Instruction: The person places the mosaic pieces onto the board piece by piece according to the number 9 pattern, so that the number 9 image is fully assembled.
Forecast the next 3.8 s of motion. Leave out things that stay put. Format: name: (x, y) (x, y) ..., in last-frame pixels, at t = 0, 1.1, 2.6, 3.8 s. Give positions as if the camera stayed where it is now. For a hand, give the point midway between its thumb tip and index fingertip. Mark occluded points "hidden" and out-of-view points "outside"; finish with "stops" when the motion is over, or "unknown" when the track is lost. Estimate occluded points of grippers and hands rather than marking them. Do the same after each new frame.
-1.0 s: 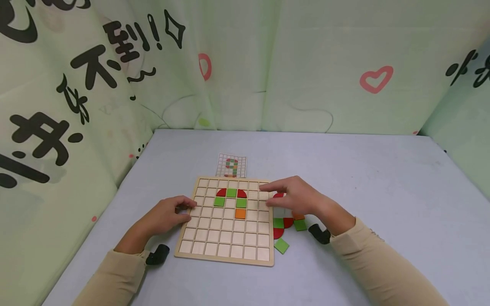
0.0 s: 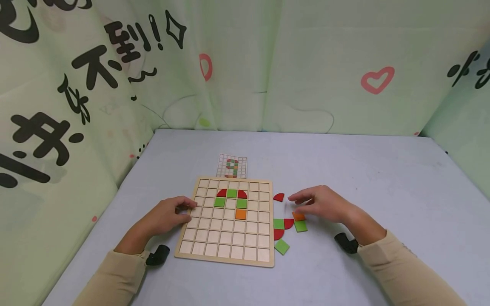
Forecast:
orange square tile: (299, 217) (297, 214) (296, 209) (284, 202)

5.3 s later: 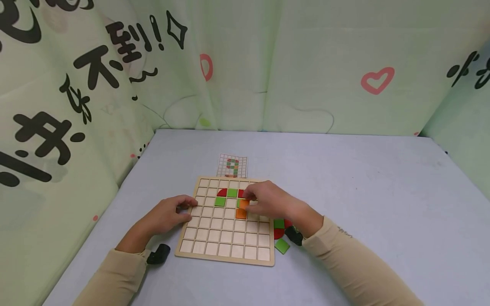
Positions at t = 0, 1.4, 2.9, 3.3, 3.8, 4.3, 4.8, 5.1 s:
orange square tile: (244, 205) (230, 210) stops
right hand: (250, 203) (236, 208) (236, 211) (236, 212) (235, 211) (244, 197) (267, 185) (275, 185)

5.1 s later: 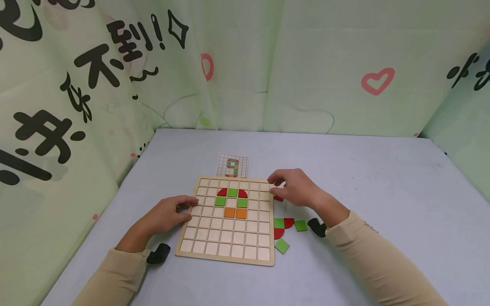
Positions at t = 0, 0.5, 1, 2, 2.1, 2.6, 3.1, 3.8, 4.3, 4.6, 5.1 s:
red quarter-circle tile: (279, 198) (279, 198) (278, 196) (281, 194) (282, 194) (282, 194) (281, 194) (279, 191) (270, 190) (263, 191) (251, 193)
right hand: (276, 185) (283, 188) (283, 194) (282, 195) (283, 194) (287, 193) (287, 192) (286, 189) (275, 188) (269, 189) (257, 192)

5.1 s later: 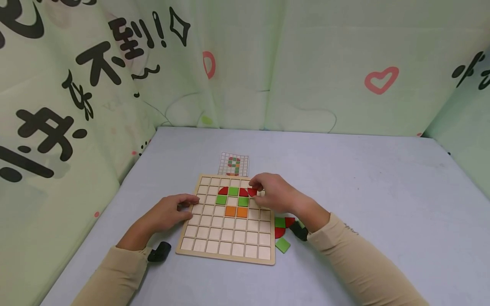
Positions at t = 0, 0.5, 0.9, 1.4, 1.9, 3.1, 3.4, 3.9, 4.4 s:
red quarter-circle tile: (252, 192) (240, 197) (231, 199) (226, 200) (224, 202) (221, 207) (220, 207) stops
right hand: (258, 191) (246, 196) (238, 198) (234, 200) (230, 201) (230, 208) stops

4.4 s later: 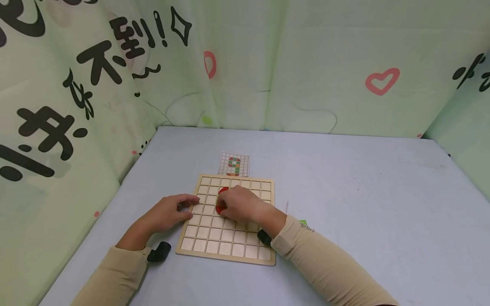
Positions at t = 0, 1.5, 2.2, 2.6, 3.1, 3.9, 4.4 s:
right hand: (227, 211) (228, 209) (229, 209) (228, 206) (228, 200) (244, 199) (265, 199)

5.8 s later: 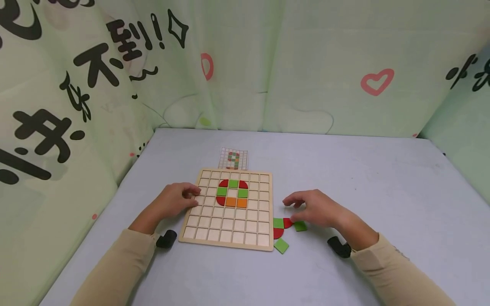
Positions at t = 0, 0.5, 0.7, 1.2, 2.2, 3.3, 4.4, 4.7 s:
green square tile: (300, 227) (300, 227) (298, 224) (300, 221) (290, 209) (250, 208) (244, 214) (244, 214)
right hand: (292, 209) (296, 217) (297, 217) (302, 219) (294, 206) (254, 205) (248, 212) (250, 212)

